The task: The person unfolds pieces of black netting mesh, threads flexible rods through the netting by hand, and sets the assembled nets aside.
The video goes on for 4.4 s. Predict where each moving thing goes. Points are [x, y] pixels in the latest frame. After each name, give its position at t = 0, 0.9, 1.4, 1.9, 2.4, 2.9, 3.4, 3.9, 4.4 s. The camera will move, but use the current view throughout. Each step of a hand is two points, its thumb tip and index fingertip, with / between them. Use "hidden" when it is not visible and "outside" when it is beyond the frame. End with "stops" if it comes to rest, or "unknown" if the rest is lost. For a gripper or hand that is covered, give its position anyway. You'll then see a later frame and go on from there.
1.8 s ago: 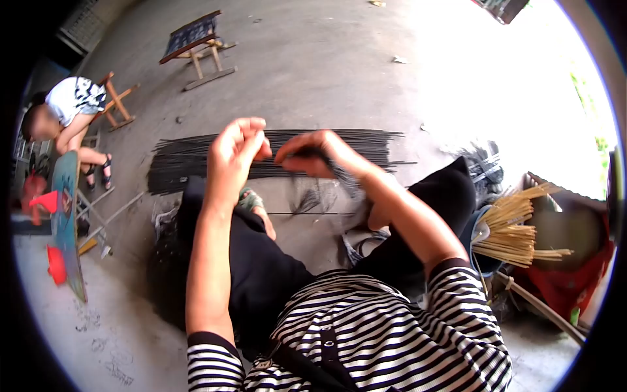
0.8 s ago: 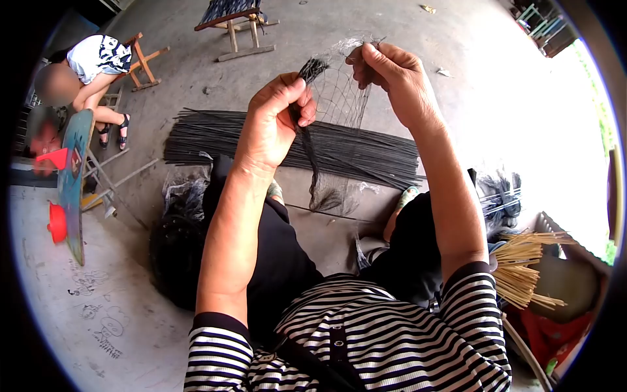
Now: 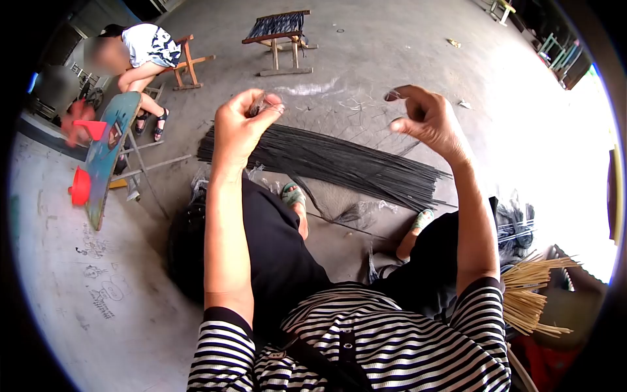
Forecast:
black netting mesh piece: [294, 137] [367, 136] [360, 138] [352, 138] [347, 136] [343, 139] [333, 143] [304, 147] [287, 142]
left hand: [279, 110]/[277, 105] [373, 162]/[372, 165] [364, 161]/[363, 160] [361, 157]/[360, 157] [357, 152]/[357, 154] [355, 152]/[354, 153] [341, 147]/[344, 150] [308, 148]/[310, 152] [296, 142]/[299, 146]
right hand: [387, 128]/[394, 102] [411, 71]/[416, 82] [410, 73]/[403, 90] [385, 114]/[380, 95] [382, 113]/[375, 94] [376, 110]/[374, 114] [357, 145]/[358, 149] [336, 143]/[336, 147] [372, 182]/[373, 182]

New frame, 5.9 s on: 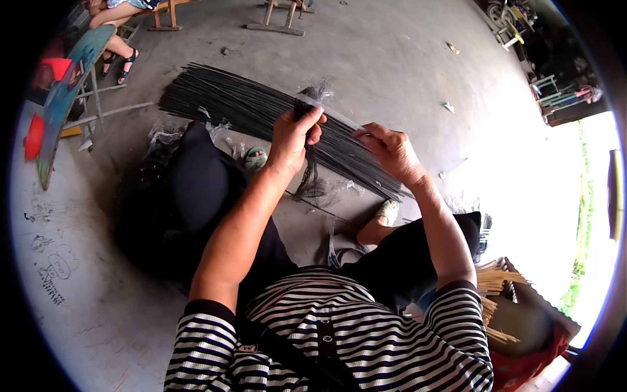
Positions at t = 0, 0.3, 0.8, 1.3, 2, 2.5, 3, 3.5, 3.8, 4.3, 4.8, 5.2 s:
black netting mesh piece: [306, 110] [309, 106] [310, 103] [315, 104] [329, 113] [314, 100] [313, 104] [312, 101] [311, 110] [320, 111] [318, 110] [303, 107]
thin flexible black rod: [397, 152] [399, 142] [411, 154] [415, 157] [412, 157] [419, 157] [411, 154] [416, 150] [407, 151] stops
left hand: [321, 109]/[321, 114] [323, 111]/[324, 112] [324, 111]/[327, 116] [320, 111]/[330, 117] [336, 119]/[342, 126] [316, 107]/[323, 111] [316, 111]/[323, 116] [309, 105]/[315, 110] [319, 116]/[325, 121] [317, 117]/[324, 122] [311, 113]/[316, 117] [296, 103]/[303, 109]
right hand: [361, 149]/[359, 131] [365, 128]/[359, 117] [362, 132]/[353, 115] [365, 133]/[357, 119] [364, 133]/[356, 113] [374, 132]/[356, 113] [355, 131]/[346, 109] [368, 126]/[354, 110] [359, 128]/[349, 118] [357, 123]/[349, 108] [352, 123]/[348, 115] [354, 128]/[343, 115]

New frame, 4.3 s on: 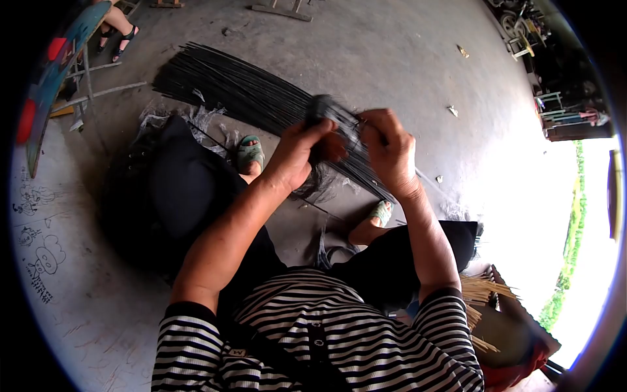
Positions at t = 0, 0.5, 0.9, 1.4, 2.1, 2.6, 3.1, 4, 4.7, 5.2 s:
black netting mesh piece: [327, 112] [325, 110] [309, 106] [327, 98] [316, 98] [328, 94] [325, 99] [323, 113] [324, 112] [322, 107]
thin flexible black rod: [416, 169] [415, 166] [417, 164] [419, 170] [417, 170] [423, 170] [415, 167] [411, 161] stops
left hand: [324, 118]/[330, 123] [317, 113]/[321, 118] [301, 100]/[308, 107] [314, 106]/[319, 111] [312, 107]/[318, 108] [311, 106]/[317, 106] [309, 104]/[317, 108] [297, 101]/[302, 104] [310, 111]/[317, 114] [308, 109]/[313, 112]
right hand: [367, 129]/[360, 112] [362, 128]/[359, 120] [363, 134]/[353, 119] [368, 128]/[357, 110] [363, 130]/[354, 101] [371, 128]/[358, 107] [362, 124]/[354, 101] [357, 128]/[353, 116] [359, 123]/[345, 102] [359, 120]/[346, 102]

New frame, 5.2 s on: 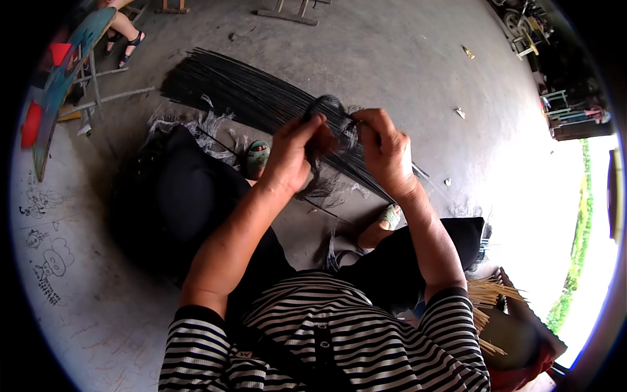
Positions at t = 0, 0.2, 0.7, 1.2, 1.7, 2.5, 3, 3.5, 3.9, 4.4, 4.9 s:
black netting mesh piece: [331, 114] [337, 106] [337, 108] [338, 128] [364, 145] [356, 136] [353, 137] [351, 141] [350, 144] [375, 148] [362, 148]
thin flexible black rod: [414, 166] [418, 169] [417, 168] [409, 165] [439, 169] [428, 173] [425, 172] [423, 170] [415, 169] [440, 164] [439, 169]
left hand: [317, 116]/[322, 119] [315, 112]/[321, 116] [312, 109]/[320, 112] [331, 131]/[334, 129] [300, 120]/[307, 115] [324, 115]/[329, 120] [313, 109]/[320, 115] [310, 110]/[316, 114] [324, 123]/[330, 126] [280, 115]/[279, 107] [322, 108]/[328, 114]
right hand: [368, 126]/[355, 108] [367, 129]/[357, 107] [364, 126]/[354, 108] [355, 129]/[345, 115] [400, 133]/[391, 115] [378, 134]/[369, 112] [375, 132]/[362, 113] [373, 134]/[358, 120] [364, 134]/[356, 118] [405, 133]/[400, 116] [393, 140]/[380, 126]

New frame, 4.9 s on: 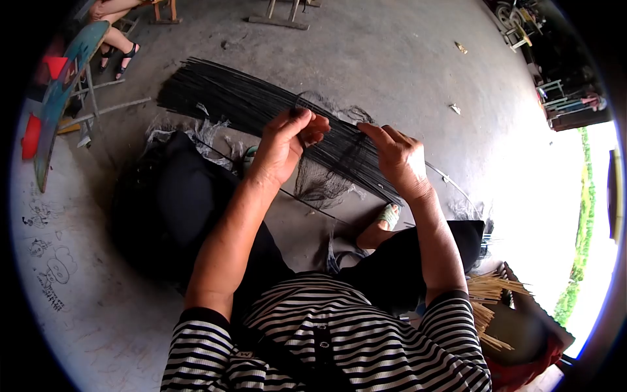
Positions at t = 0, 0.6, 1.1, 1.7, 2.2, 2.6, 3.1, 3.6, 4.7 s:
black netting mesh piece: [348, 147] [333, 146] [331, 143] [337, 142] [335, 140] [332, 145] [375, 155] [366, 155] [352, 158]
thin flexible black rod: [428, 164] [412, 166] [405, 162] [406, 163] [404, 163] [402, 160] [447, 167] [441, 178] [417, 172]
left hand: [306, 110]/[313, 115] [306, 116]/[312, 120] [302, 114]/[311, 116] [305, 113]/[312, 118] [310, 116]/[316, 120] [300, 113]/[306, 117] [257, 111]/[251, 106] [335, 128]/[339, 126] [335, 134]/[332, 130]
right hand: [380, 137]/[365, 124] [365, 135]/[347, 123] [354, 130]/[341, 118] [351, 129]/[346, 116] [352, 129]/[341, 111] [349, 130]/[338, 117] [405, 131]/[397, 118] [391, 149]/[381, 127] [360, 137]/[353, 120]

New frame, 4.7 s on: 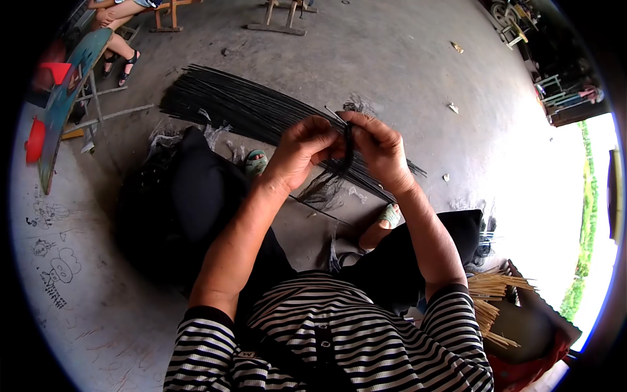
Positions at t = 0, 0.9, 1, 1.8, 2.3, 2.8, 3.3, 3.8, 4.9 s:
black netting mesh piece: [347, 152] [351, 150] [351, 152] [345, 147] [351, 150] [362, 160] [369, 161] [363, 157] [347, 150]
thin flexible black rod: [410, 164] [416, 164] [415, 163] [413, 164] [420, 170] [429, 175] [432, 170] [430, 170] [419, 163]
left hand: [330, 130]/[327, 126] [307, 110]/[312, 117] [304, 107]/[310, 113] [312, 114]/[318, 119] [319, 118]/[321, 113] [332, 146]/[338, 128] [299, 112]/[302, 113] [306, 105]/[318, 104] [308, 102]/[331, 107]
right hand: [354, 132]/[347, 116] [368, 136]/[358, 125] [366, 140]/[354, 125] [365, 135]/[352, 121] [365, 139]/[355, 125] [379, 145]/[370, 133] [389, 141]/[380, 130] [377, 140]/[369, 130] [370, 130]/[362, 122]

